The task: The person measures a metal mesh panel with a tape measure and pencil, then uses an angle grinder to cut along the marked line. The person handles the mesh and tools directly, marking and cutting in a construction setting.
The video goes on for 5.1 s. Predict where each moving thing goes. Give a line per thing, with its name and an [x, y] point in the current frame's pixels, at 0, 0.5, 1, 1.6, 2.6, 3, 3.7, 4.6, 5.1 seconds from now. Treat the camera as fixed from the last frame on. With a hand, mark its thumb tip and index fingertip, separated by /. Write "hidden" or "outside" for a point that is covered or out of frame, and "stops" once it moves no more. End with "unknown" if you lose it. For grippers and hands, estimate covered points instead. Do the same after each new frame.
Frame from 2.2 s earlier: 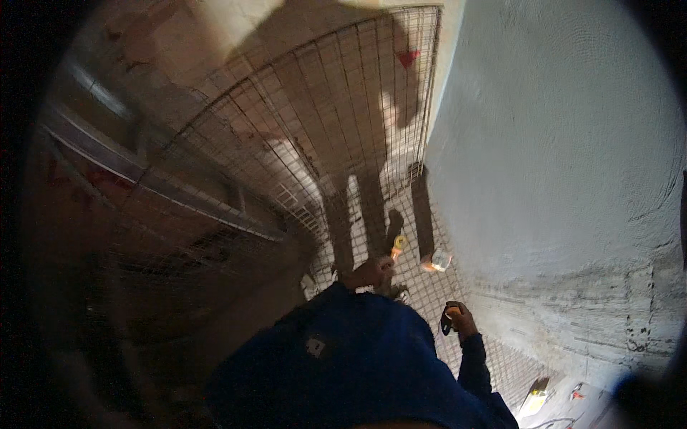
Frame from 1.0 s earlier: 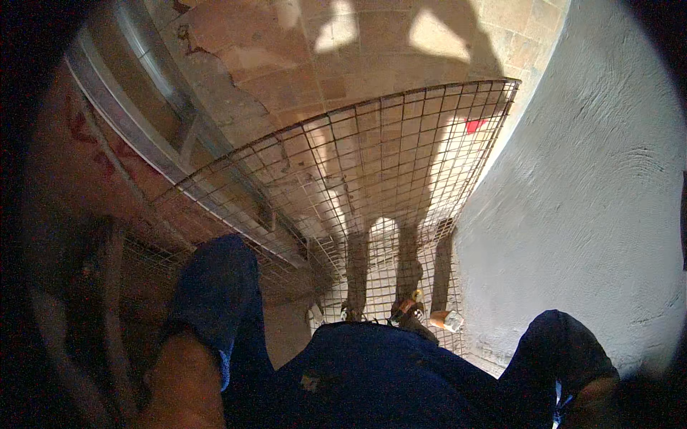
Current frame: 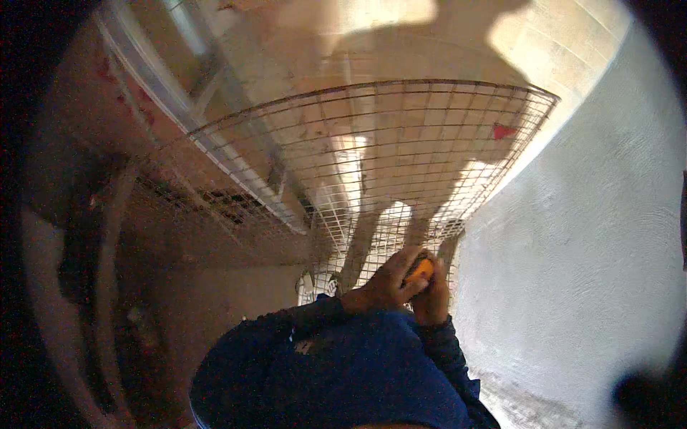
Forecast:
orange and black tape measure: [421, 270] [380, 287] [303, 290] [240, 285] [235, 183] [234, 182] [235, 183] [212, 184] [211, 181]
left hand: [426, 286]/[423, 249] [386, 295]/[390, 272] [313, 287]/[312, 277] [250, 274]/[246, 278] [257, 151]/[245, 158] [254, 152]/[245, 156] [251, 153]/[247, 154] [218, 161]/[212, 162] [217, 150]/[211, 154]
right hand: [435, 261]/[420, 250] [387, 282]/[388, 281] [470, 241]/[466, 240] [513, 188]/[507, 184] [472, 97]/[460, 97] [471, 95]/[457, 93] [477, 105]/[463, 103] [453, 147]/[454, 134] unknown

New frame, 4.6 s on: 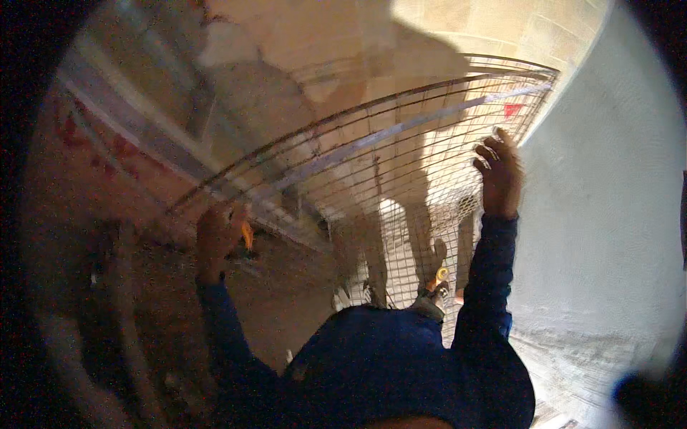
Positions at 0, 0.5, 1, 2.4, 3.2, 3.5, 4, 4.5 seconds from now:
orange and black tape measure: [244, 235] [237, 231] [237, 214] [214, 219] [229, 223] [232, 221] [233, 222] [235, 226]
orange pencil: hidden hidden hidden [436, 345] [426, 346] [421, 295] [317, 168] [289, 153]
left hand: [243, 207]/[233, 210] [236, 194]/[226, 200] [235, 182]/[216, 184] [227, 184]/[215, 198] [228, 188]/[219, 199] [228, 185]/[219, 194] [230, 188]/[221, 199] [228, 192]/[224, 194]

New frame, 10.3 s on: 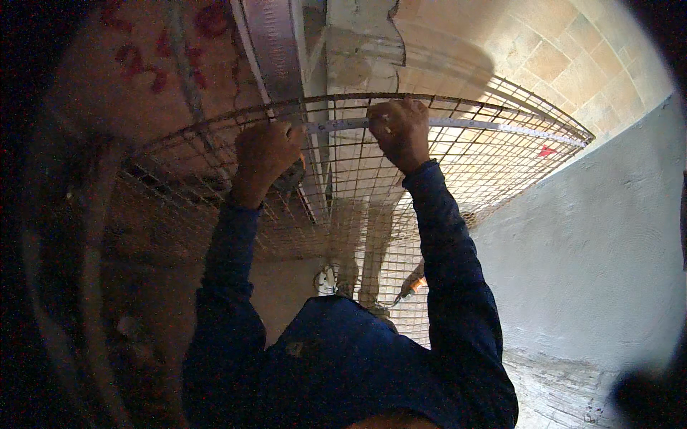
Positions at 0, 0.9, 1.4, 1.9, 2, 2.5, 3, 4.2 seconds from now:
orange and black tape measure: [290, 173] [289, 172] [288, 171] [287, 173] [287, 173] [288, 197] [336, 327] [394, 347]
orange pencil: [384, 122] [385, 121] [380, 121] [381, 118] [380, 119] [433, 179] hidden hidden
left hand: [300, 127]/[283, 139] [298, 126]/[282, 138] [299, 126]/[280, 137] [297, 127]/[281, 136] [297, 128]/[279, 139] [301, 156]/[295, 150] [351, 299]/[343, 295] [389, 329]/[389, 326]
right hand: [374, 115]/[374, 112] [372, 114]/[375, 108] [371, 114]/[374, 107] [368, 116]/[371, 110] [369, 116]/[370, 111] [439, 179]/[435, 167] [490, 225]/[468, 217] [536, 270]/[530, 262]

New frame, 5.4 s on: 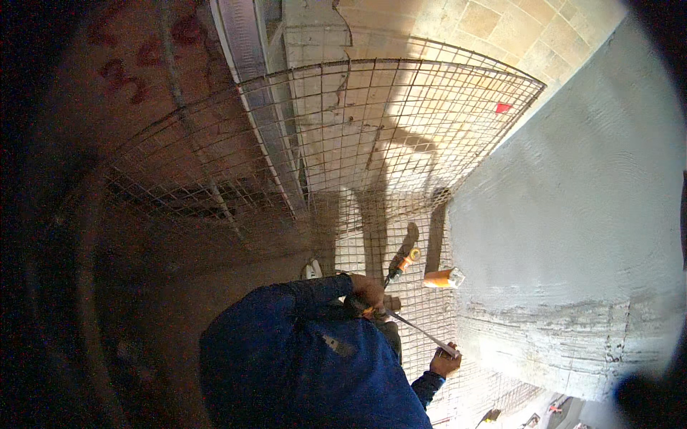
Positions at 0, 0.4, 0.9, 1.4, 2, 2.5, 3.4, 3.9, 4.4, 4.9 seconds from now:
orange and black tape measure: [363, 307] [393, 324] [398, 338] [353, 306] [393, 329] [403, 333] [395, 339] [391, 332] [384, 325] [381, 332]
orange pencil: hidden hidden [440, 423] hidden hidden hidden hidden [415, 350] [417, 349] [404, 360]
left hand: [373, 311]/[371, 310] [407, 337]/[398, 331] [404, 351]/[396, 344] [367, 311]/[357, 310] [403, 335]/[390, 333] [398, 331]/[404, 337] [413, 339]/[397, 344] [408, 329]/[403, 334] [400, 319]/[401, 326] [394, 331]/[387, 336]
right hand: [461, 352]/[456, 346] [460, 399]/[459, 393] outside/[434, 425] [443, 380]/[445, 376] [448, 419]/[445, 405] [453, 411]/[452, 406] [405, 349]/[407, 346] [404, 351]/[423, 346] [415, 350]/[409, 347] [402, 359]/[405, 352]

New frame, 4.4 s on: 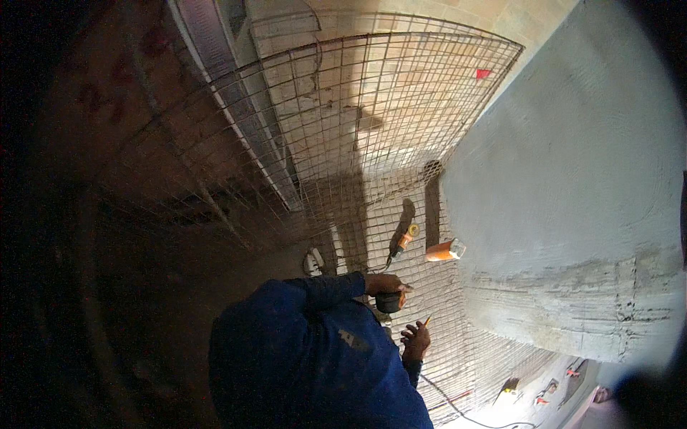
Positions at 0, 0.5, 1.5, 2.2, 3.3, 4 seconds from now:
orange and black tape measure: [390, 301] [387, 308] [380, 320] [384, 317] [387, 307] [404, 314]
orange pencil: [425, 323] [414, 336] [418, 343] [417, 343] [418, 326] hidden
left hand: [404, 294]/[406, 301] [399, 306]/[393, 312] [402, 324]/[389, 329] [398, 310]/[400, 323] [409, 297]/[403, 309] [424, 306]/[413, 307]
right hand: [423, 325]/[417, 322] [412, 334]/[414, 328] [418, 345]/[413, 340] [418, 344]/[417, 339] [421, 325]/[415, 323] [422, 320]/[423, 313]

